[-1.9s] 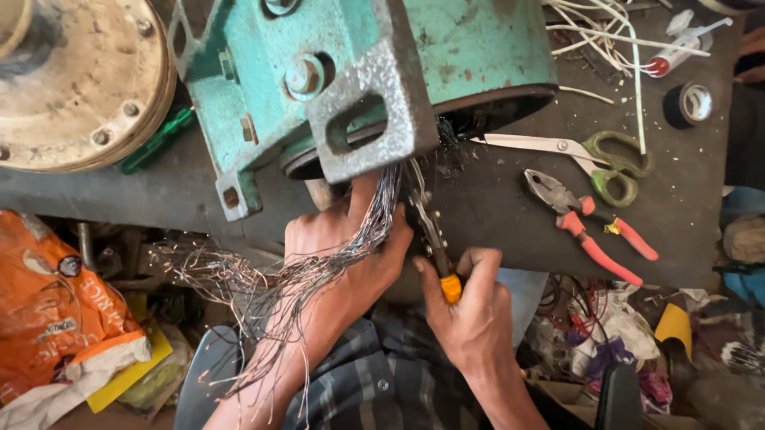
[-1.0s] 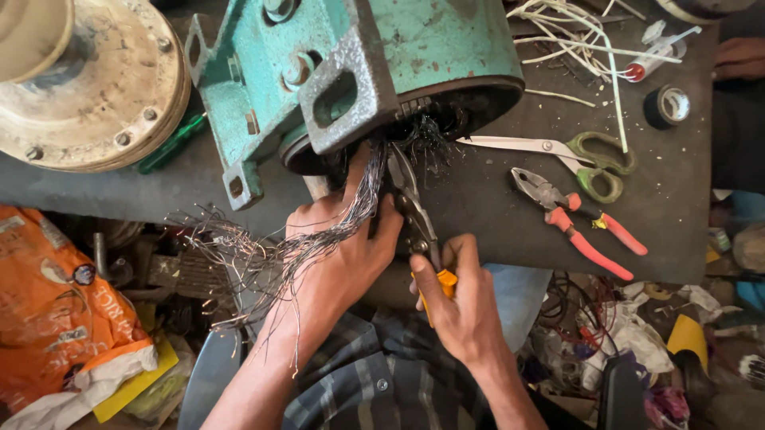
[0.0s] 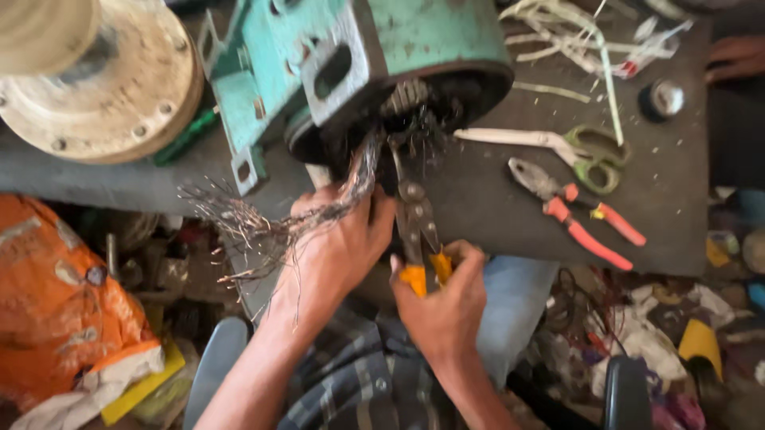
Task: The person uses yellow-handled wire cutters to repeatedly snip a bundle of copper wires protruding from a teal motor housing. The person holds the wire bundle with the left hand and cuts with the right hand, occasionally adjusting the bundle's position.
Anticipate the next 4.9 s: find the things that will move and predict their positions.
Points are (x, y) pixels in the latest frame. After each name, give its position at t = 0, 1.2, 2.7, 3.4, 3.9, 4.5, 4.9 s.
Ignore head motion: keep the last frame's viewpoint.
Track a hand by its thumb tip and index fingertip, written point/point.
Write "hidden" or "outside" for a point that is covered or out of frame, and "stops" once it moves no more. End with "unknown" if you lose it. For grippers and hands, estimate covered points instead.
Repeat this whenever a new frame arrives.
yellow-handled wire cutters: (417, 223) (422, 222) (428, 218) (432, 219) (431, 214) (430, 209) (424, 212)
left hand: (374, 210)/(373, 188) (376, 192)/(357, 137) (383, 183)/(363, 129) (384, 198)/(367, 127) (385, 199)/(369, 126) (385, 200)/(370, 125) (387, 205)/(363, 128)
right hand: (396, 264)/(451, 248) (415, 259)/(439, 259) (430, 247)/(453, 252) (431, 251)/(452, 256) (431, 244)/(458, 256) (431, 237)/(460, 250) (422, 236)/(452, 246)

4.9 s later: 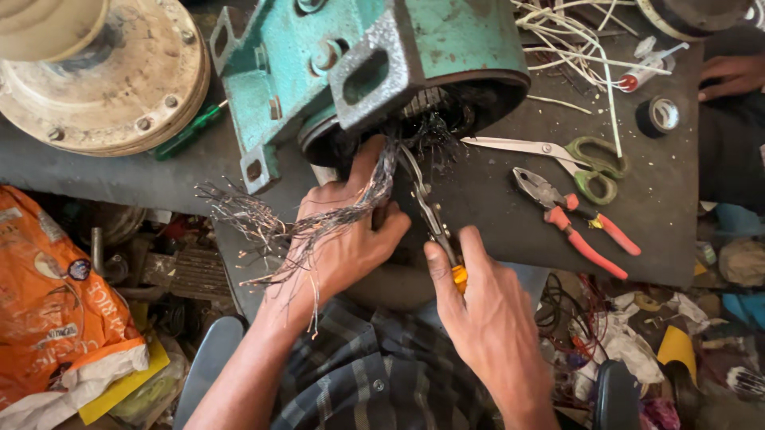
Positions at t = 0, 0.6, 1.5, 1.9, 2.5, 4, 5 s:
yellow-handled wire cutters: (433, 221) (429, 220) (449, 220) (438, 222) (457, 249) (437, 231) (432, 231)
bundle of copper wires: (316, 225) (316, 225) (316, 217) (316, 224) (315, 235) (322, 232) (324, 237)
left hand: (397, 212)/(376, 134) (393, 206)/(375, 137) (394, 199)/(381, 132) (391, 201)/(382, 139) (413, 205)/(391, 135) (388, 209)/(381, 146) (388, 212)/(379, 136)
right hand: (431, 245)/(458, 256) (425, 247)/(447, 256) (439, 254)/(454, 261) (439, 250)/(457, 251) (461, 281)/(460, 284) (436, 277)/(454, 251) (428, 267)/(452, 257)

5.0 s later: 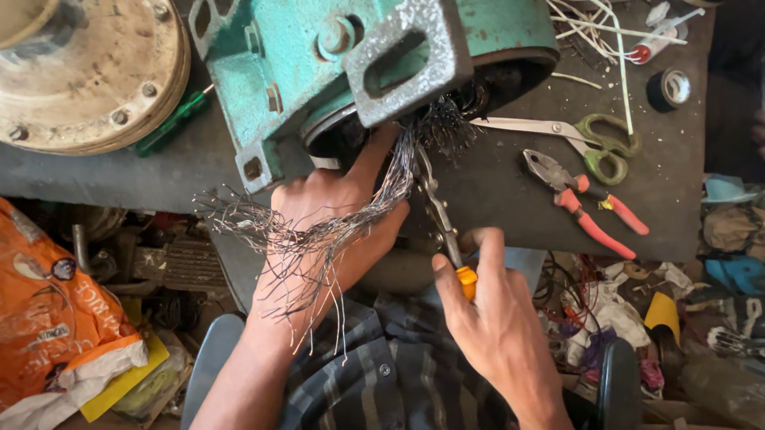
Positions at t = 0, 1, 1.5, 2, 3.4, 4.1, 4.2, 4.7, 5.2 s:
yellow-handled wire cutters: (442, 221) (442, 221) (436, 217) (436, 215) (444, 237) (443, 215) (444, 215) (440, 232) (436, 212)
bundle of copper wires: (327, 234) (315, 223) (314, 224) (317, 235) (317, 227) (324, 228) stops
left hand: (396, 204)/(384, 120) (389, 186)/(383, 124) (388, 193)/(380, 120) (389, 203)/(374, 134) (391, 206)/(382, 142) (396, 205)/(385, 126) (398, 207)/(386, 126) (401, 193)/(388, 123) (400, 199)/(384, 114)
right hand: (439, 260)/(463, 248) (436, 257)/(470, 252) (431, 248)/(467, 250) (423, 252)/(468, 250) (418, 257)/(447, 253) (441, 254)/(474, 237) (440, 254)/(472, 244) (436, 271)/(466, 256) (432, 251)/(464, 242)

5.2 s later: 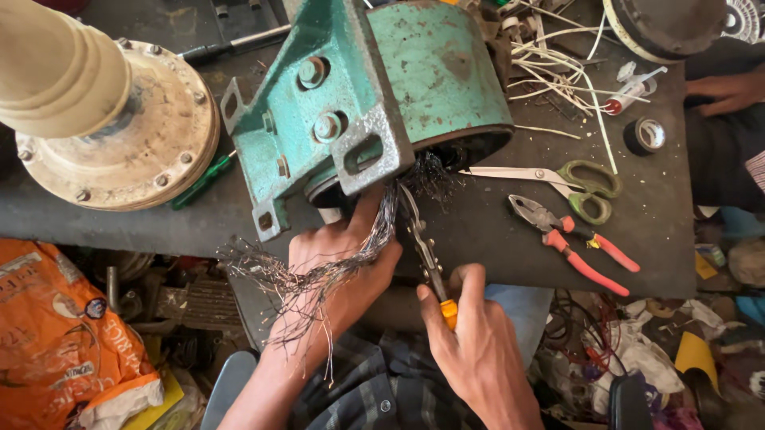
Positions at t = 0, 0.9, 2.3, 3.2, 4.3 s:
yellow-handled wire cutters: (426, 253) (435, 256) (442, 260) (476, 279) (433, 255)
left hand: (392, 243)/(375, 173) (396, 240)/(385, 182) (392, 233)/(383, 184) (417, 242)/(396, 183) (385, 241)/(376, 192)
right hand: (423, 289)/(453, 279) (437, 293)/(469, 279) (441, 299)/(474, 283) (475, 311)/(487, 307) (427, 288)/(461, 283)

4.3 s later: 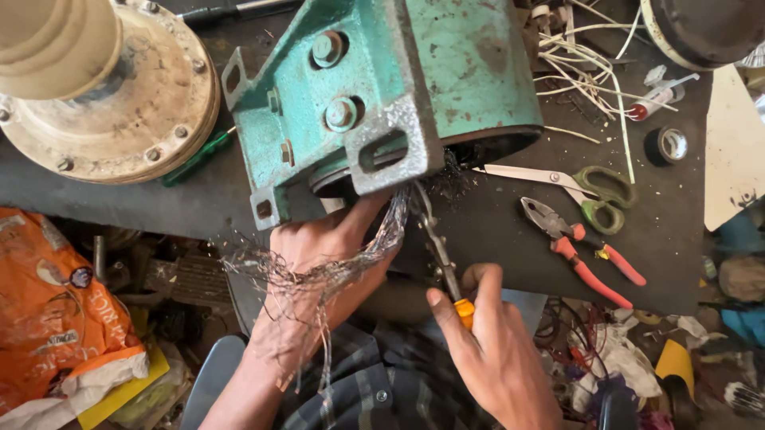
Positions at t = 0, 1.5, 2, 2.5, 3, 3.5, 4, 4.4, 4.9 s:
bundle of copper wires: (332, 271) (329, 255) (335, 256) (332, 254) (333, 248) (335, 249) (329, 245) (332, 239) (332, 237)
teal motor housing: (385, 93) (402, 92) (402, 96) (400, 96) (400, 94) (402, 92) stops
left hand: (393, 234)/(387, 181) (409, 213)/(395, 167) (409, 214)/(400, 165) (405, 215)/(402, 165) (403, 218)/(400, 162) (405, 218)/(402, 164) (406, 214)/(397, 159) (407, 213)/(399, 158) (413, 209)/(402, 153)
right hand: (432, 286)/(466, 283) (429, 288)/(462, 286) (428, 284)/(458, 288) (429, 278)/(456, 284) (432, 291)/(463, 294) (430, 281)/(459, 288) (418, 277)/(457, 284) (435, 280)/(462, 280) (437, 287)/(465, 276)

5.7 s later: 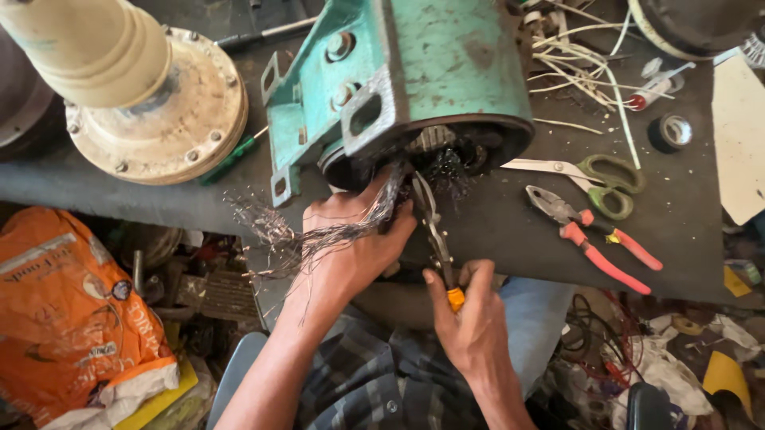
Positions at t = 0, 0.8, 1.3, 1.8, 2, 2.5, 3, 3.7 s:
bundle of copper wires: (330, 236) (334, 235) (337, 221) (331, 225) (333, 227) (326, 236) stops
left hand: (407, 206)/(395, 165) (412, 205)/(402, 162) (411, 208)/(400, 160) (409, 208)/(399, 161) (408, 209)/(397, 167) (406, 203)/(394, 169) (408, 208)/(399, 167) (406, 209)/(395, 184)
right hand: (429, 274)/(463, 275) (434, 274)/(462, 270) (427, 281)/(446, 268) (421, 264)/(454, 258) (426, 280)/(455, 270) (429, 272)/(446, 271) (425, 269)/(447, 262) (440, 275)/(457, 274)

